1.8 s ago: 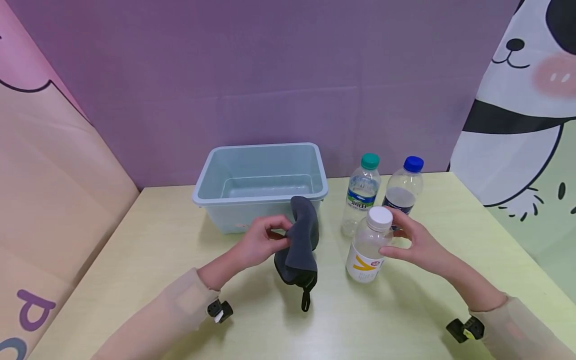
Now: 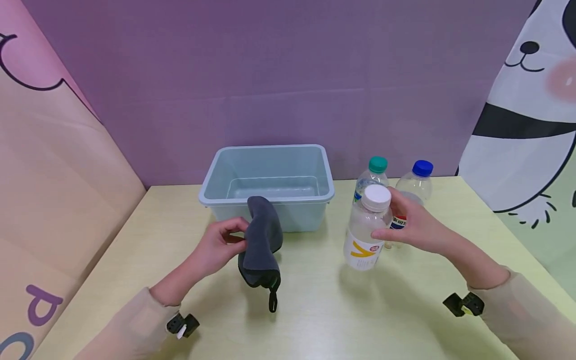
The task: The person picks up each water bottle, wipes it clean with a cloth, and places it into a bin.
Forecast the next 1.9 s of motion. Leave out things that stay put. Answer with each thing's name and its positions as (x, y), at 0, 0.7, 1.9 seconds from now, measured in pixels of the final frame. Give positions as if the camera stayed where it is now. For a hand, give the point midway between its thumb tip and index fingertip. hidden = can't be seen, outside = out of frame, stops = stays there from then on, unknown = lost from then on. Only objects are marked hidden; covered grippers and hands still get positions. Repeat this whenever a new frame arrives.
dark grey cloth: (261, 245) (246, 243) (231, 248)
white-capped bottle with yellow and white label: (368, 229) (358, 213) (313, 148)
left hand: (247, 238) (232, 235) (216, 242)
right hand: (359, 212) (349, 195) (304, 131)

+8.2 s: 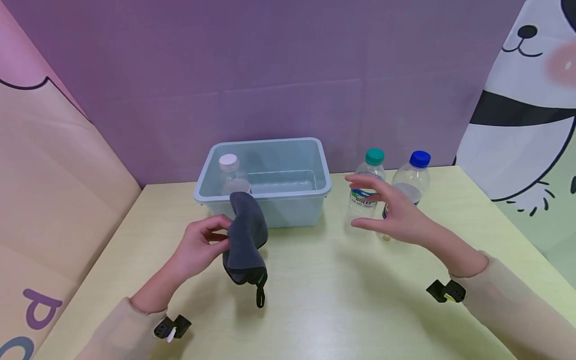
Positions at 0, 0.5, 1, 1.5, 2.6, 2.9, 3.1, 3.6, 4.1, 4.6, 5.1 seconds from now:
dark grey cloth: (246, 240) (254, 238) (266, 235) (277, 237) (286, 239) (286, 239) (286, 238) (294, 232) (303, 224) (316, 215) (339, 224)
green-capped clear water bottle: (365, 192) (365, 192) (365, 192) (365, 192) (361, 194) (359, 198) (358, 207) (364, 228) (364, 233) stops
left hand: (231, 235) (241, 232) (252, 232) (264, 232) (272, 235) (273, 235) (273, 235) (280, 227) (289, 220) (301, 212) (327, 220)
right hand: (341, 200) (367, 192) (373, 180) (363, 167) (352, 172) (350, 178) (351, 186) (357, 209) (357, 218) stops

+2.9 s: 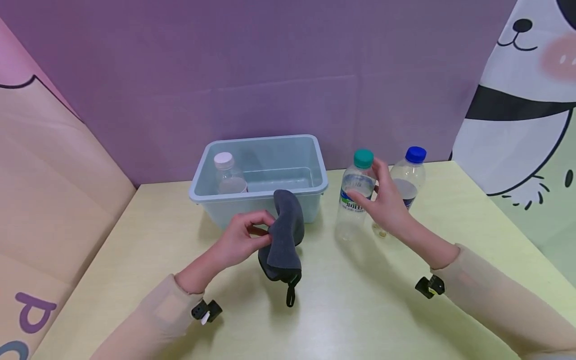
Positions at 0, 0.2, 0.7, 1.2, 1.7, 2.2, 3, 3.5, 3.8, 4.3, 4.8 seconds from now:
dark grey cloth: (283, 238) (283, 237) (291, 230) (300, 222) (313, 213) (336, 221) (333, 245) (341, 216) (341, 217) (331, 245) (338, 240)
green-capped clear water bottle: (356, 195) (355, 204) (361, 226) (361, 231) stops
left hand: (270, 233) (270, 234) (276, 226) (285, 218) (298, 210) (324, 218) (320, 237) (328, 211) (328, 213) (320, 237) (322, 232)
right hand: (347, 175) (347, 184) (354, 207) (354, 215) stops

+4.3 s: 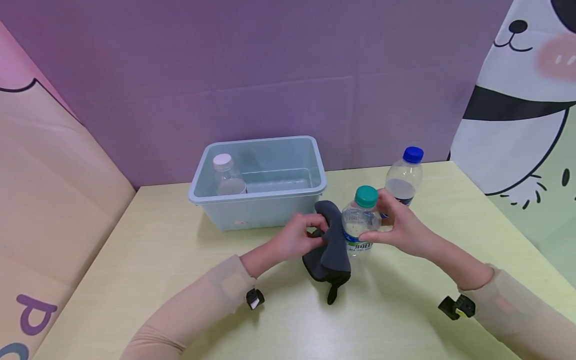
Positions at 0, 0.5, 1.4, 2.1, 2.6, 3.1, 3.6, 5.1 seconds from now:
dark grey cloth: (330, 245) (336, 240) (328, 222) (308, 239) (306, 235) (304, 237) (301, 235) (318, 206)
left hand: (319, 238) (321, 232) (315, 217) (298, 234) (295, 231) (293, 232) (290, 231) (304, 201)
right hand: (351, 217) (352, 217) (351, 216) (352, 215) (351, 212) (355, 206) (354, 207) (359, 208)

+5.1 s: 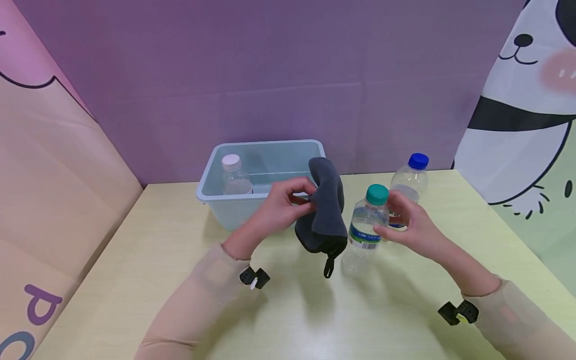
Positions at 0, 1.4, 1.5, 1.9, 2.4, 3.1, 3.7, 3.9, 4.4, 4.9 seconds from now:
dark grey cloth: (324, 208) (343, 224) (342, 226) (334, 244) (340, 223) (333, 242) (337, 234) (340, 223) (338, 218) (338, 227)
left hand: (311, 203) (333, 213) (333, 217) (326, 233) (329, 213) (325, 230) (326, 223) (330, 213) (327, 209) (327, 219)

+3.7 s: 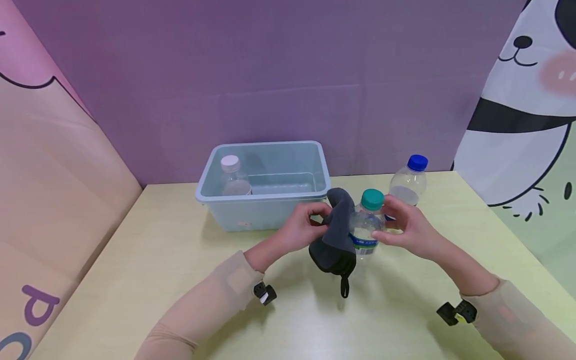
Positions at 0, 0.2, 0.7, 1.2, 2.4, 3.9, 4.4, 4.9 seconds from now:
dark grey cloth: (336, 235) (339, 224) (337, 219) (337, 229) (318, 246) (308, 239) stops
left hand: (325, 224) (329, 214) (326, 210) (326, 221) (304, 238) (296, 233) stops

